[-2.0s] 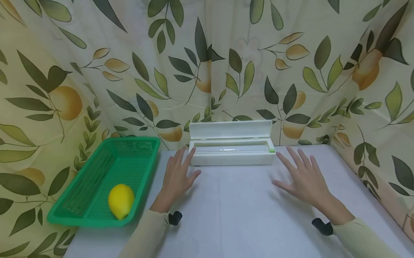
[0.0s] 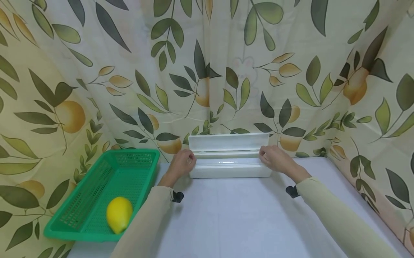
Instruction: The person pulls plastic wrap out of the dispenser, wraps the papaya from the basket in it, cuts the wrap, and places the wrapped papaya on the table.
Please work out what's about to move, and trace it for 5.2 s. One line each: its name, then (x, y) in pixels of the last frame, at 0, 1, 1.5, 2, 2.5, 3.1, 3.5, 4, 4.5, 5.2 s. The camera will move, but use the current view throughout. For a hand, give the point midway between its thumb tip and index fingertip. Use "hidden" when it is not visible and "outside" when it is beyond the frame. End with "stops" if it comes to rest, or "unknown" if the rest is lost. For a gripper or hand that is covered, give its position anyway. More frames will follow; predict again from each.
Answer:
clear plastic wrap sheet: (229, 162) (230, 159) (229, 156) (230, 150) (230, 146) (231, 142) (232, 140) (234, 137) (236, 138) (241, 148)
left hand: (202, 159) (203, 155) (201, 147) (200, 139) (197, 131) (195, 121) (194, 115) (190, 109) (187, 110) (185, 135)
right hand: (267, 157) (270, 152) (273, 146) (277, 137) (279, 127) (284, 115) (289, 110) (294, 103) (302, 103) (321, 123)

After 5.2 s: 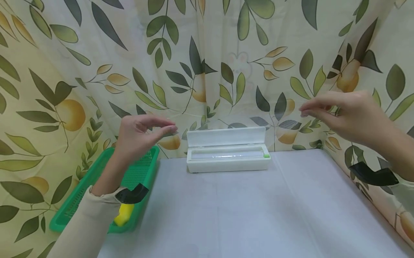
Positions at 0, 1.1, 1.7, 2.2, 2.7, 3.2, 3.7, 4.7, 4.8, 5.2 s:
clear plastic wrap sheet: (234, 140) (233, 208) stops
left hand: (181, 130) (192, 257) (197, 255) (199, 254) (200, 253) (200, 253) (177, 216) (142, 185) (140, 186) (139, 191)
right hand: (310, 114) (297, 251) (293, 248) (287, 250) stops

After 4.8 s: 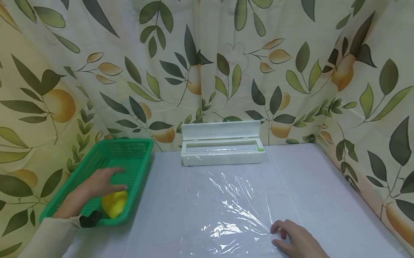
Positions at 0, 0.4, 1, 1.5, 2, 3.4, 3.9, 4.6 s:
yellow papaya: (115, 202) (115, 202) (114, 201) (114, 199) (116, 183) (158, 144) (193, 157) (228, 183)
left hand: (134, 180) (133, 185) (132, 192) (130, 189) (129, 175) (164, 144) (202, 161) (234, 192)

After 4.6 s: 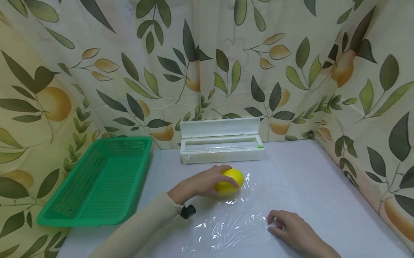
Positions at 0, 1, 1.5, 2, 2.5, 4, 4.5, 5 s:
yellow papaya: (228, 181) (227, 184) (227, 185) (225, 192) stops
clear plastic wrap sheet: (225, 200) (225, 200) (225, 200) (226, 204) (227, 204) (225, 185) stops
left hand: (234, 190) (236, 185) (236, 186) (215, 198) (198, 247) (191, 192) (200, 193) (204, 198)
right hand: (275, 228) (275, 227) (275, 227) (279, 230) (281, 236) (279, 196) (277, 183) (276, 182)

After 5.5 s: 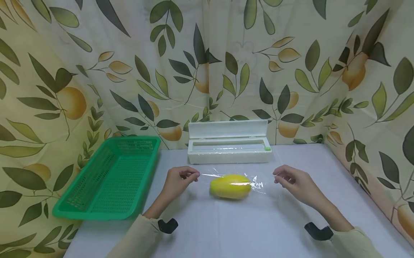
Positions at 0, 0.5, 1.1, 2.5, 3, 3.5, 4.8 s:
yellow papaya: (231, 186) (231, 186) (231, 186) (232, 193) (232, 187) (230, 180) (230, 172)
clear plastic wrap sheet: (232, 180) (232, 178) (232, 179) (232, 184) (232, 180) (231, 176) (230, 169)
left hand: (207, 175) (207, 170) (210, 179) (231, 198) (233, 188) (232, 178) (234, 171)
right hand: (281, 177) (275, 172) (271, 180) (253, 194) (249, 187) (246, 177) (244, 166)

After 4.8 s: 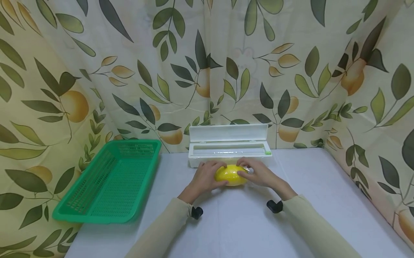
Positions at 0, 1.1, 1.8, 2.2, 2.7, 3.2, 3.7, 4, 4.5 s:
left hand: (234, 174) (234, 171) (234, 168) (234, 168) (234, 169) (233, 169) (234, 169) (235, 169) (243, 163)
right hand: (244, 169) (243, 169) (243, 166) (242, 166) (249, 161) (269, 153) stops

